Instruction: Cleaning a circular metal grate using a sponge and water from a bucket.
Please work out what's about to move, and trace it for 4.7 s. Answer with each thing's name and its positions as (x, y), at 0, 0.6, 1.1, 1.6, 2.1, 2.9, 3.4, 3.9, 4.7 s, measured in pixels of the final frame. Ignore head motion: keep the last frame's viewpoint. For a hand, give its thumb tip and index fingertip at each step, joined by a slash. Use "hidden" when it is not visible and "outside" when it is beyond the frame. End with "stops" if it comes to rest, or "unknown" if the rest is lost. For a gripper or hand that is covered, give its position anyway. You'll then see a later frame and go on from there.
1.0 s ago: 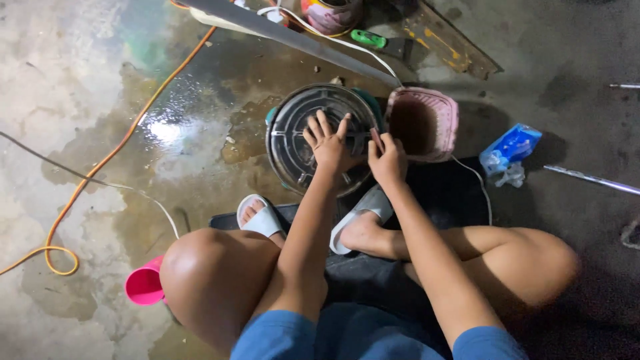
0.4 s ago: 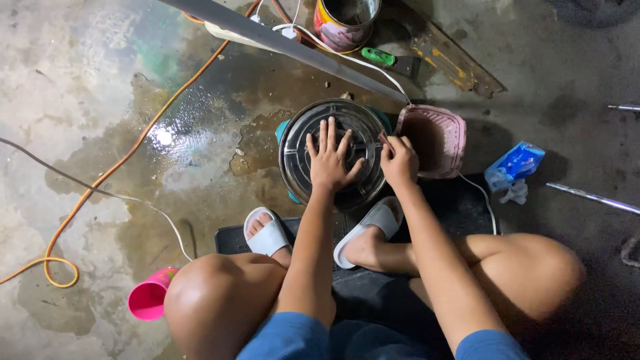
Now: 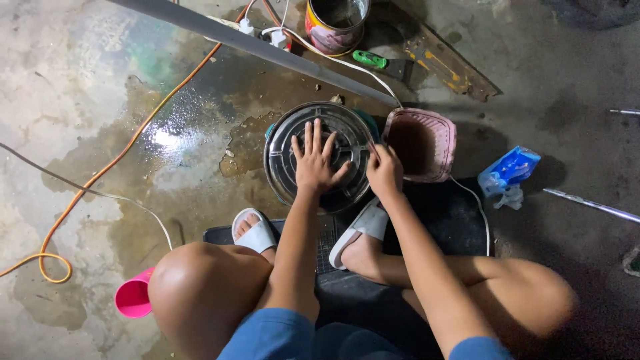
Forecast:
small brown scouring sponge: (372, 148) (368, 142) (361, 139) (358, 132) (359, 132) (371, 161) (371, 157) (357, 129) (361, 135)
right hand: (372, 155)/(369, 151) (369, 149)/(368, 143) (360, 145)/(362, 141) (358, 139)/(359, 135) (360, 140)/(360, 139) (370, 166)/(369, 167) (370, 162)/(370, 165) (358, 134)/(360, 135) (360, 140)/(362, 143)

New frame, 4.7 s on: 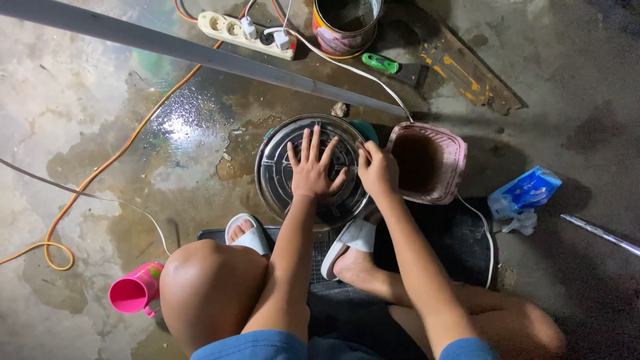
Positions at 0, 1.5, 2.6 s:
small brown scouring sponge: (362, 147) (370, 171) (358, 139)
right hand: (360, 153)/(362, 156) (368, 175)/(369, 179) (360, 145)/(362, 144)

